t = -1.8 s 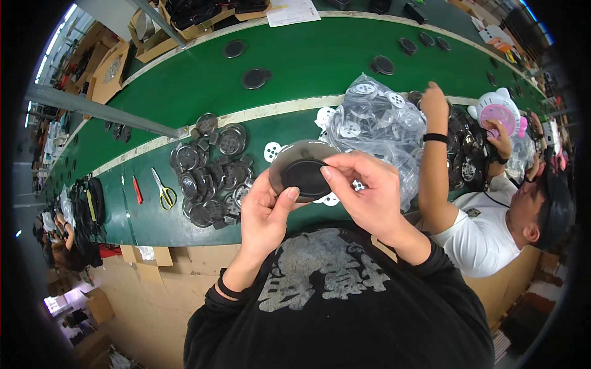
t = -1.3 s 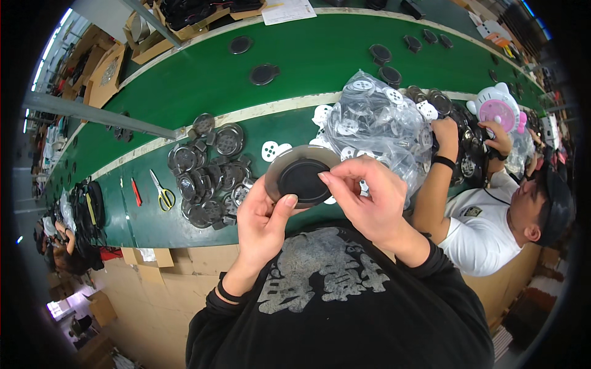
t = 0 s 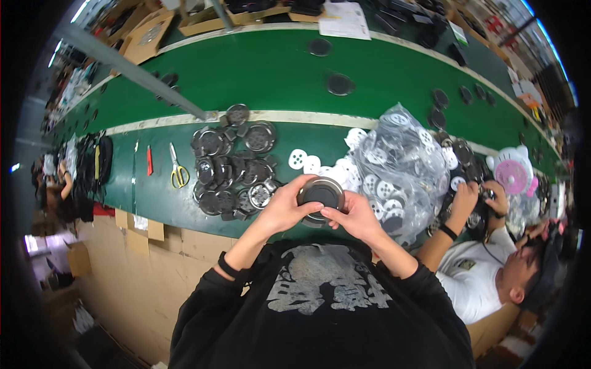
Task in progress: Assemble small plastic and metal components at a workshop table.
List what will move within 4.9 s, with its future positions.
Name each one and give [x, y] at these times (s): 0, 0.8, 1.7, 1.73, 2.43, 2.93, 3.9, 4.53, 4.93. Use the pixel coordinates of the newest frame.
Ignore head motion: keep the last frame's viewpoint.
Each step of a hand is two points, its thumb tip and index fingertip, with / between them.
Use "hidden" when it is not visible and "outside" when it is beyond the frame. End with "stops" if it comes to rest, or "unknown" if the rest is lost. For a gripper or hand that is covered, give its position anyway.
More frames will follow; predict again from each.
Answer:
smoky plastic cover with black pad: [320, 196] [372, 67] stops
round black adhesive pad: hidden hidden hidden hidden hidden [455, 196] [329, 217] stops
white backing paper with holes: hidden hidden hidden hidden hidden [455, 196] [329, 217] stops
left hand: [317, 206]/[314, 177] [254, 159]/[249, 148] [269, 190]/[270, 176] [269, 191]/[270, 178] [305, 203]/[303, 189] [317, 209]/[317, 194] [316, 214]/[311, 203] [312, 208]/[305, 192] [318, 212]/[313, 197]
right hand: [322, 212]/[324, 207] [356, 188]/[351, 180] [401, 196]/[402, 194] [400, 196]/[401, 194] [425, 195]/[423, 195] [458, 206]/[461, 201] [348, 223]/[344, 212] [350, 226]/[337, 224] [348, 232]/[340, 230]

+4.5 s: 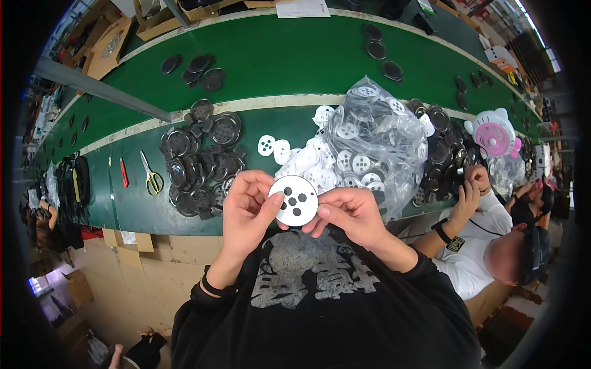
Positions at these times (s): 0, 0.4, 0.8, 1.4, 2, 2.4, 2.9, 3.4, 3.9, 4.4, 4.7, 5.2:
round black adhesive pad: [294, 201] [299, 201] [303, 191] [302, 190] [309, 190] [303, 187] [314, 182] [317, 181] [318, 186] [315, 183] [313, 182] [312, 175]
white backing paper with holes: [294, 201] [298, 201] [301, 190] [300, 188] [307, 189] [302, 185] [312, 179] [315, 179] [316, 185] [313, 181] [311, 180] [308, 175]
left hand: [279, 194]/[270, 178] [287, 197]/[279, 182] [303, 213]/[303, 203] [302, 212]/[302, 201] [303, 215]/[306, 201] [306, 211]/[310, 199] [310, 206]/[312, 198] [309, 204]/[309, 198] [307, 207]/[307, 201] [307, 208]/[305, 204] [307, 208]/[308, 202] [304, 195]/[307, 190]
right hand: [322, 208]/[309, 207] [321, 214]/[313, 213] [321, 208]/[315, 204] [318, 211]/[309, 204] [320, 212]/[312, 207] [321, 209]/[314, 204] [320, 203]/[317, 197] [323, 207]/[324, 199] [322, 209]/[321, 204] [321, 208]/[322, 202] [321, 208]/[323, 201] [324, 201]/[327, 192]

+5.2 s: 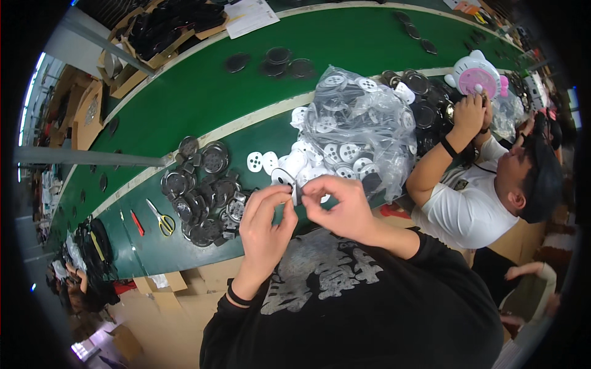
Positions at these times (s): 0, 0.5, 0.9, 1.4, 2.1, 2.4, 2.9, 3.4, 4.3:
round black adhesive pad: [287, 182] [327, 164] [311, 168] [297, 200] [305, 206] [312, 183] [315, 186] [305, 216] [314, 202]
smoky translucent plastic cover: hidden hidden hidden hidden hidden hidden [222, 195] [262, 214] [275, 196]
left hand: [286, 202]/[285, 197] [259, 173]/[256, 173] [310, 181]/[308, 175] [289, 211]/[285, 210] [293, 216]/[289, 212] [254, 200]/[245, 197] [246, 209]/[231, 195] [246, 236]/[232, 197] [267, 218]/[252, 201]
right hand: [307, 202]/[306, 193] [344, 171]/[341, 166] [332, 180]/[330, 173] [316, 195]/[317, 174] [317, 203]/[320, 199] [325, 184]/[327, 180] [326, 189]/[328, 187] [312, 212]/[299, 208] [315, 205]/[315, 202]

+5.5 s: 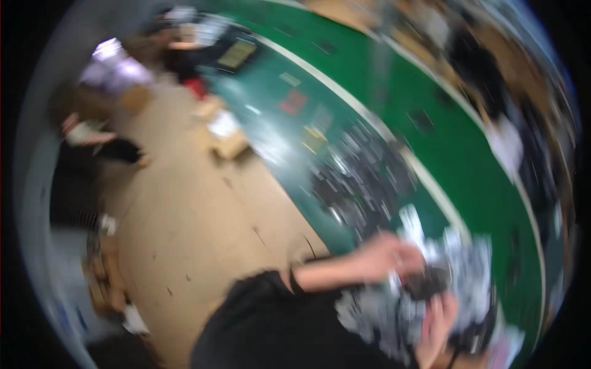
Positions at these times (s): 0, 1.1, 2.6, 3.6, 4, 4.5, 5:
round black adhesive pad: [427, 290] [423, 321] [432, 329] stops
smoky translucent plastic cover: [426, 279] [435, 305] [440, 315] stops
left hand: [417, 266]/[417, 268] [414, 304]/[425, 295] [421, 316]/[422, 306] [422, 320]/[425, 310] stops
right hand: [439, 299]/[436, 294] [429, 315]/[433, 312] [430, 319]/[437, 314] stops

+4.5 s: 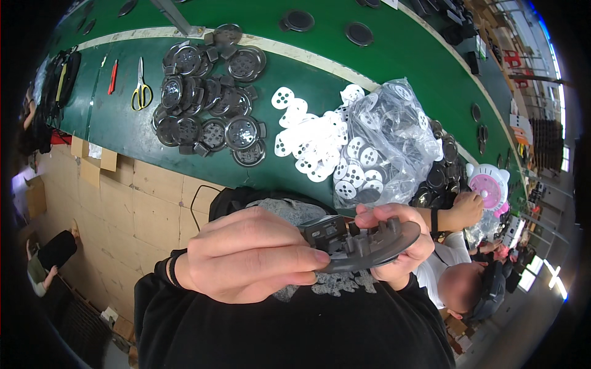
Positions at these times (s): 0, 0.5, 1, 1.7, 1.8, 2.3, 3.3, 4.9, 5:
round black adhesive pad: [365, 261] [366, 260] [364, 260] [356, 260] [355, 266] [345, 233] [326, 171] stops
smoky translucent plastic cover: [365, 245] [365, 247] [363, 251] [358, 261] [358, 268] [345, 228] [327, 162] [324, 167] [325, 168]
left hand: [314, 279]/[314, 255] [322, 266]/[316, 254] [317, 267]/[319, 254] [308, 274]/[313, 269] [308, 278]/[319, 283] [307, 239]/[309, 228] [295, 169]/[281, 158] [295, 173]/[278, 162] [296, 173]/[278, 162]
right hand: [356, 244]/[363, 226] [354, 243]/[361, 228] [354, 249]/[363, 232] [353, 263]/[362, 246] [360, 271]/[369, 256] [352, 232]/[367, 225] [348, 181]/[355, 175] [347, 177]/[364, 182] [346, 178]/[365, 183]

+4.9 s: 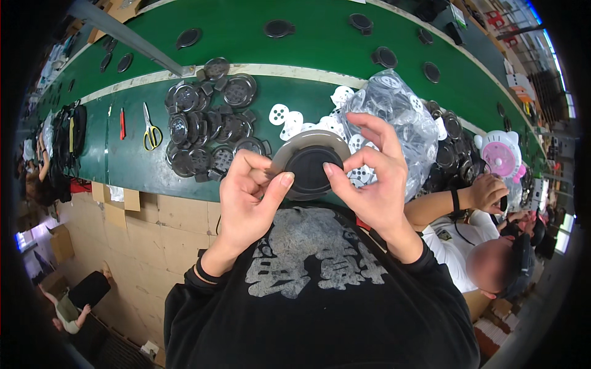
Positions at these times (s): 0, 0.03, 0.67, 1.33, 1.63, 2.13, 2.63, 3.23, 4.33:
round black adhesive pad: [311, 170] [312, 170] [309, 178] [314, 183] [328, 193] [341, 208] [308, 172] [306, 172] [308, 156]
smoky translucent plastic cover: [310, 164] [311, 164] [308, 175] [312, 178] [328, 193] [341, 205] [305, 168] [304, 168] [304, 153]
left hand: [287, 174]/[270, 168] [287, 174]/[270, 168] [282, 177]/[268, 171] [287, 193]/[270, 178] [296, 213]/[290, 210] [307, 243]/[310, 247] [283, 197]/[262, 183] [275, 183]/[259, 171] [292, 183]/[270, 166]
right hand: [333, 169]/[350, 170] [333, 169]/[351, 171] [335, 171]/[335, 160] [337, 181]/[340, 155] [344, 174]/[358, 151] [338, 195]/[350, 167] [338, 177]/[346, 162] [336, 180]/[354, 149] [328, 166]/[335, 148]

